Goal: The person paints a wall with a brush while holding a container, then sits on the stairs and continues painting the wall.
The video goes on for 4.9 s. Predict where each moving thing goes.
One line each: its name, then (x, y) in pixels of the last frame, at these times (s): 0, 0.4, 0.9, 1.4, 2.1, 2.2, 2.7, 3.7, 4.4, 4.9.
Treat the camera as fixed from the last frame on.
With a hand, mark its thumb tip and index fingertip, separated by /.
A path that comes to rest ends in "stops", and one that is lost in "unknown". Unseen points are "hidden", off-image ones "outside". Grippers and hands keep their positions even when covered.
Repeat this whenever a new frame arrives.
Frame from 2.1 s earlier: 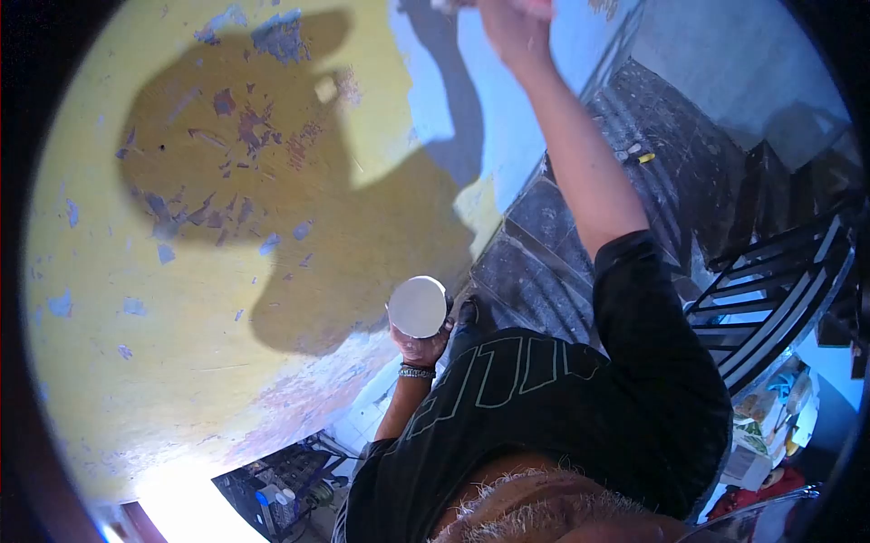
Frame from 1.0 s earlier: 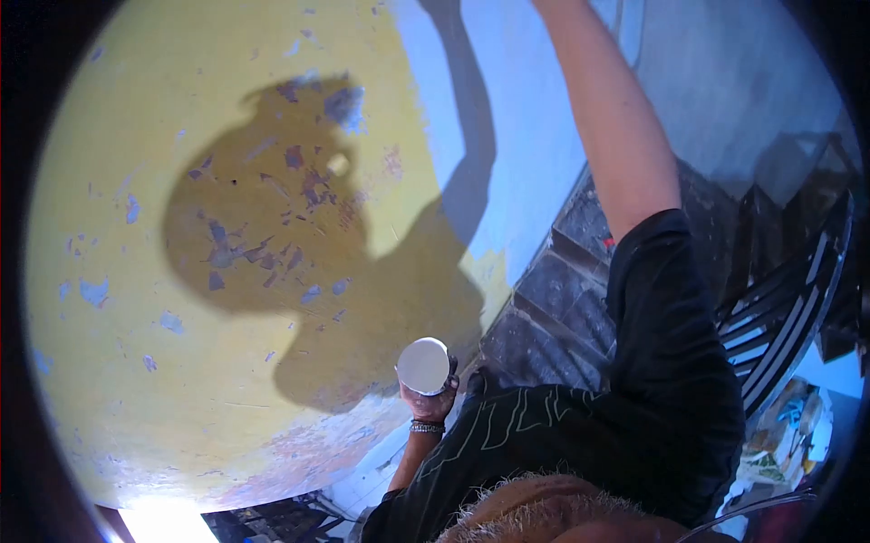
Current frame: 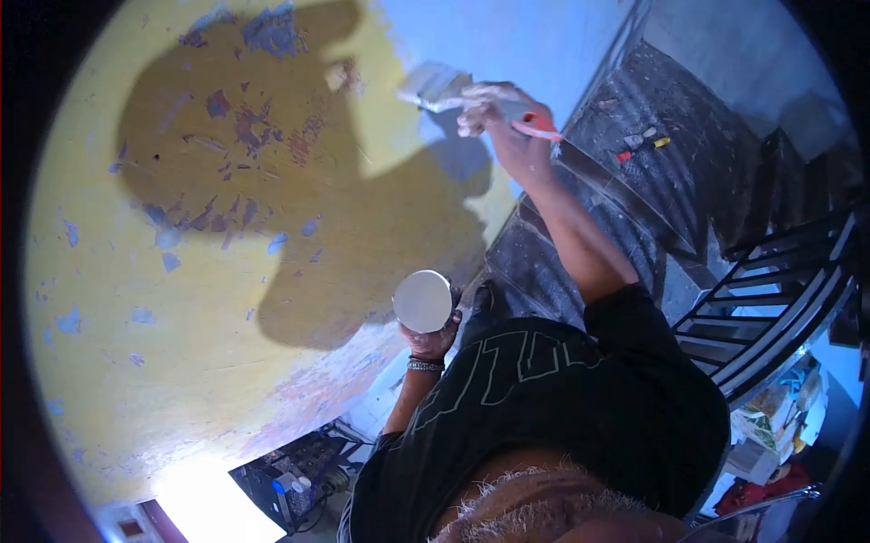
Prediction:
small round white paint container: (424, 303) (422, 309) (425, 300) (422, 298) (421, 316) (420, 316) (412, 317) (395, 353) (422, 302) (412, 311)
paintbrush with orange-tipped handle: (473, 102) (485, 180) outside (470, 70) (506, 144) (509, 140) (519, 146) (518, 199) (498, 203) (493, 194)
left hand: (400, 303)/(427, 279) (398, 309)/(426, 286) (396, 303)/(424, 279) (397, 304)/(423, 279) (397, 313)/(426, 292) (396, 314)/(425, 293) (386, 318)/(416, 291) (376, 355)/(395, 327) (407, 294)/(432, 281) (394, 304)/(420, 297)
right hand: (476, 108)/(468, 94) (492, 191)/(488, 181) outside unknown

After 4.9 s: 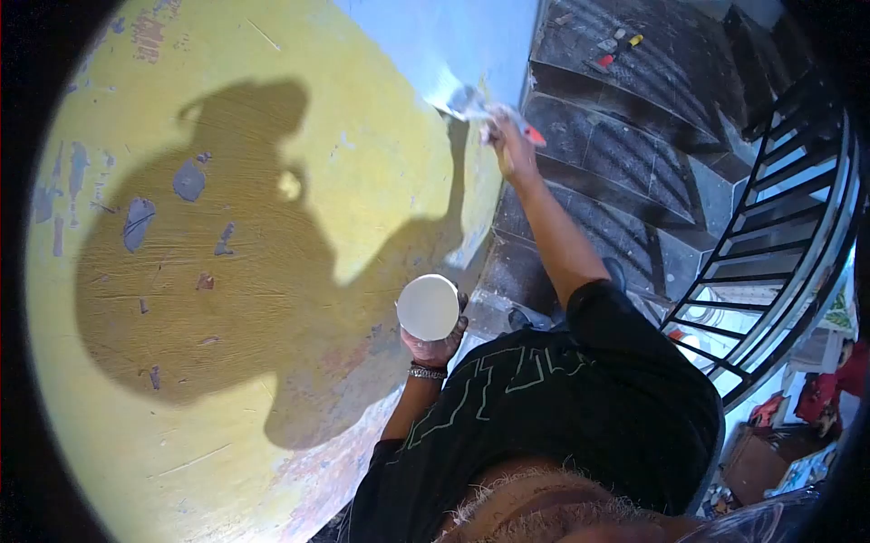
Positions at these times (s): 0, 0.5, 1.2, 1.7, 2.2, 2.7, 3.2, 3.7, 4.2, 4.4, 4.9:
small round white paint container: (428, 308) (437, 304) (423, 297) (446, 283) (461, 252) (498, 209) (500, 211) (496, 212) (487, 216) (494, 219) (498, 226)
paintbrush with orange-tipped handle: (484, 113) (491, 139) (525, 163) (519, 55) (557, 204) (593, 185) (537, 195) (543, 225) (519, 244) (523, 237) (528, 241)
left hand: (400, 307)/(432, 286) (442, 310)/(454, 285) (398, 297)/(433, 274) (419, 279)/(456, 258) (435, 252)/(466, 233) (450, 195)/(495, 186) (454, 194)/(503, 184) (445, 203)/(487, 193) (440, 206)/(482, 195) (443, 208)/(485, 197) (449, 210)/(490, 200)
right hand: (501, 114)/(487, 109) (495, 137)/(490, 137) (523, 157)/(518, 158) (540, 62)/(527, 59) (563, 198)/(559, 202) (626, 172)/(614, 165) (531, 202)/(532, 189) (561, 254)/(553, 225) (572, 288)/(539, 255) (572, 276)/(543, 251) (575, 264)/(550, 247)

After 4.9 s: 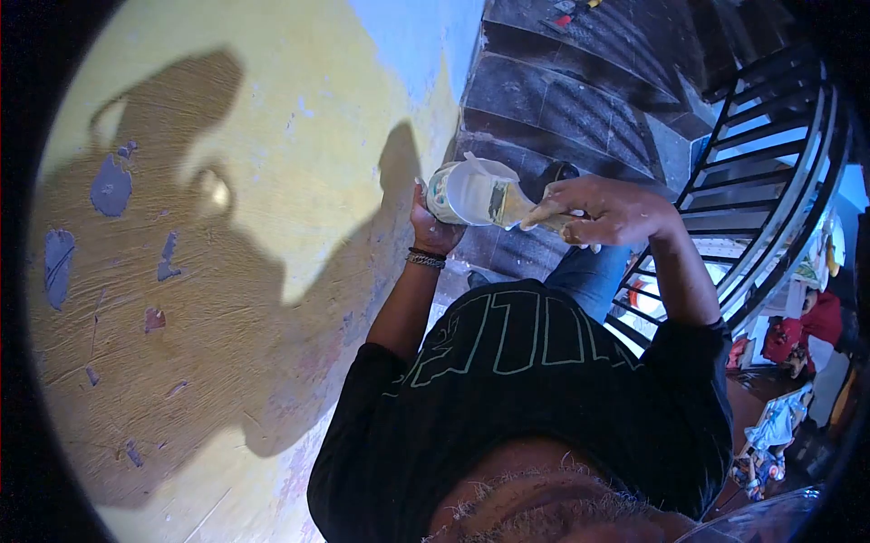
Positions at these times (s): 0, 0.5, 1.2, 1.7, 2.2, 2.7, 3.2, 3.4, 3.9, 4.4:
small round white paint container: (466, 191) (472, 200) (467, 204) (470, 187) (468, 185) (455, 189) (443, 198) (431, 225) (417, 269) (415, 264)
paintbrush with orange-tipped handle: (517, 208) (521, 213) (531, 206) (576, 210) (553, 200) (516, 203) (505, 134) (462, 110) (458, 104) (481, 80)
left hand: (411, 179)/(455, 164) (418, 186)/(457, 171) (457, 212)/(455, 192) (433, 172)/(467, 159) (420, 182)/(462, 166) (419, 185)/(450, 167) (407, 199)/(438, 181) (398, 227)/(428, 208) (388, 266)/(418, 246) (385, 263)/(414, 241)
right hand: (572, 231)/(540, 213) (565, 224)/(543, 225) (574, 233)/(544, 220) (606, 233)/(592, 212) (597, 224)/(586, 193) (546, 230)/(541, 212) (528, 148)/(521, 156) (482, 121)/(477, 127) (473, 109)/(480, 114) (491, 78)/(500, 87)

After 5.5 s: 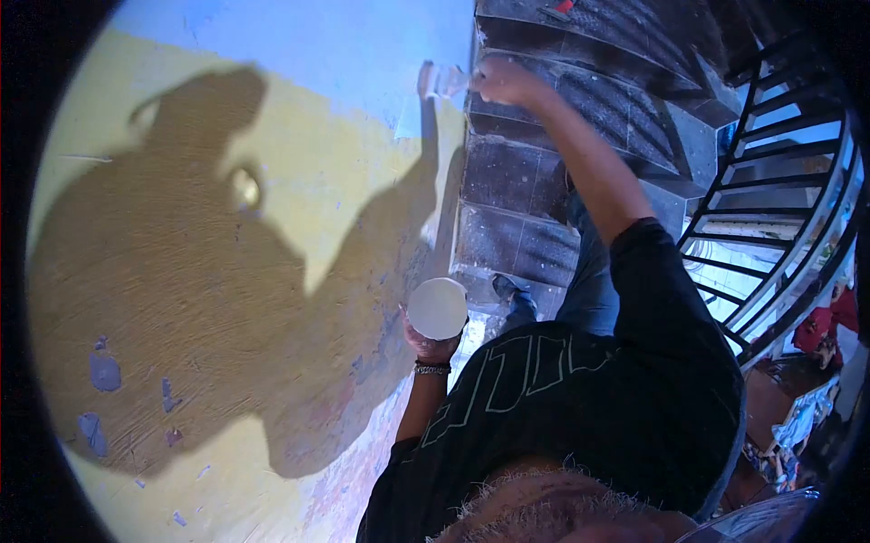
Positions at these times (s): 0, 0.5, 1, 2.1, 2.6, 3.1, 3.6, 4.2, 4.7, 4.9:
small round white paint container: (438, 310) (434, 313) (436, 320) (437, 330) (429, 332) (434, 321) (428, 320) (422, 305) (420, 316) (423, 309)
paintbrush with orange-tipped handle: (458, 81) (460, 102) (477, 126) (459, 80) (465, 116) (475, 111) (499, 95) (504, 86) (471, 113) (470, 92)
left hand: (404, 308)/(433, 284) (401, 310)/(430, 285) (402, 319)/(432, 292) (403, 327)/(438, 300) (400, 325)/(426, 300) (405, 313)/(431, 287) (408, 303)/(430, 282) (405, 290)/(426, 269) stops
right hand: (468, 82)/(480, 83) (468, 103)/(478, 109) (489, 122)/(498, 123) (483, 87)/(486, 86) (472, 125)/(478, 123) (482, 109)/(488, 108) (508, 100)/(510, 99) (513, 97)/(518, 95) (478, 117)/(483, 118) (484, 99)/(485, 100)

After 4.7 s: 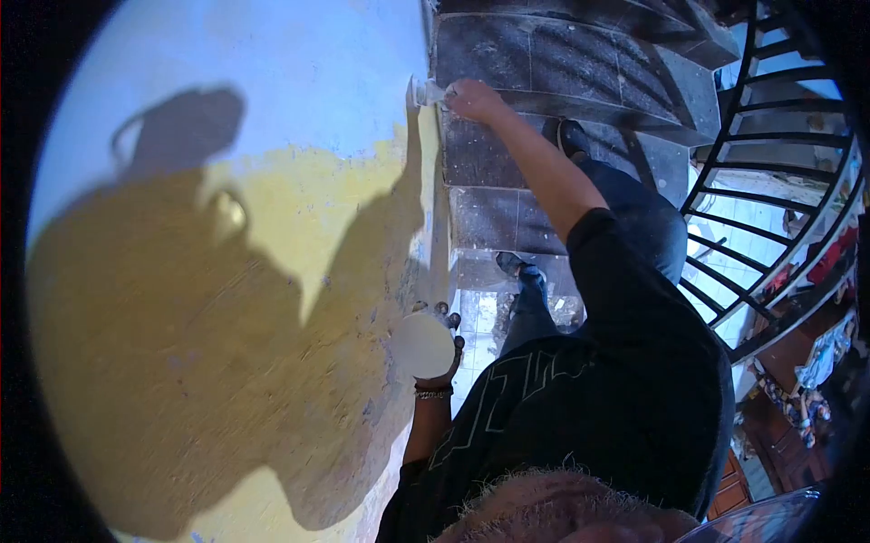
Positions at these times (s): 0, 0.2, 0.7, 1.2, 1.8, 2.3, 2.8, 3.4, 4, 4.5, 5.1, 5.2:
small round white paint container: (423, 346) (425, 339) (424, 353) (427, 355) (439, 351) (442, 351) (441, 351) (446, 346) (436, 360) (441, 367) (440, 373) (433, 369)
paintbrush with orange-tipped handle: (436, 94) (427, 73) (437, 145) (452, 121) (464, 114) (449, 108) (456, 110) (442, 131) (347, 117) (459, 157) (334, 150) (369, 129)
left hand: (401, 332)/(419, 305) (397, 328)/(419, 301) (397, 341)/(417, 314) (400, 343)/(421, 316) (411, 337)/(434, 309) (417, 340)/(436, 313) (416, 338)/(436, 311) (414, 334)/(440, 308) (408, 371)/(431, 331) (403, 371)/(433, 335) (409, 378)/(433, 348) (404, 379)/(426, 347)
right hand: (445, 97)/(451, 96) (446, 79)/(448, 79) (452, 162)/(457, 158) (469, 132)/(469, 123) (474, 132)/(475, 123) (467, 122)/(466, 111) (466, 121)/(469, 112) (457, 133)/(460, 129) (411, 133)/(403, 124) (468, 163)/(473, 157) (428, 157)/(432, 154) (446, 148)/(444, 142)

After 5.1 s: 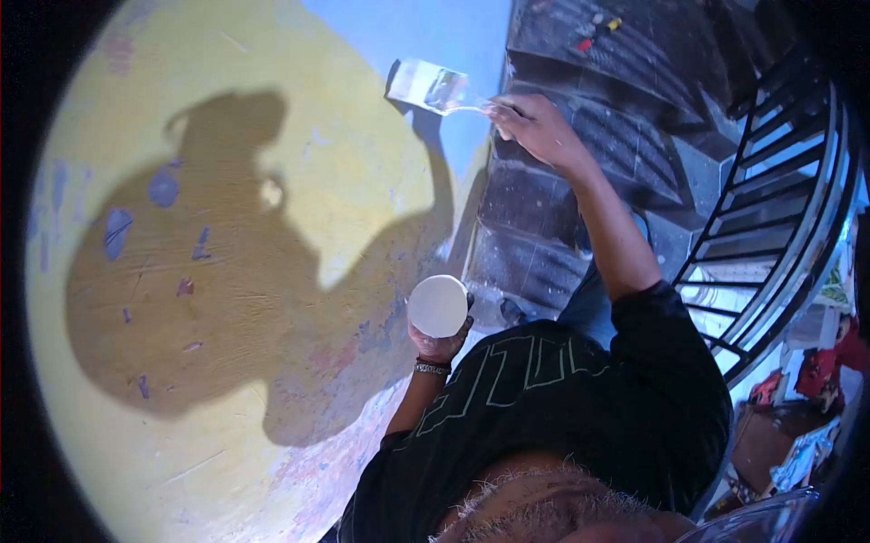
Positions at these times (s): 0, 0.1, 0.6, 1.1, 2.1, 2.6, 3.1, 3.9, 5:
small round white paint container: (439, 307) (435, 303) (425, 297) (410, 295) (412, 291) (405, 289) (401, 302) (402, 299) (415, 268)
paintbrush with orange-tipped handle: (453, 95) (466, 101) (425, 65) hidden hidden (387, 33) (466, 106) outside hidden
left hand: (413, 301)/(441, 283) (408, 303)/(436, 282) (399, 300)/(427, 277) (373, 301)/(409, 274) (387, 293)/(411, 272) (385, 292)/(410, 271) (372, 305)/(401, 282) (375, 304)/(402, 278) (386, 266)/(416, 243)
right hand: (493, 109)/(492, 118) (500, 119)/(498, 124) (452, 66)/(462, 73) unknown

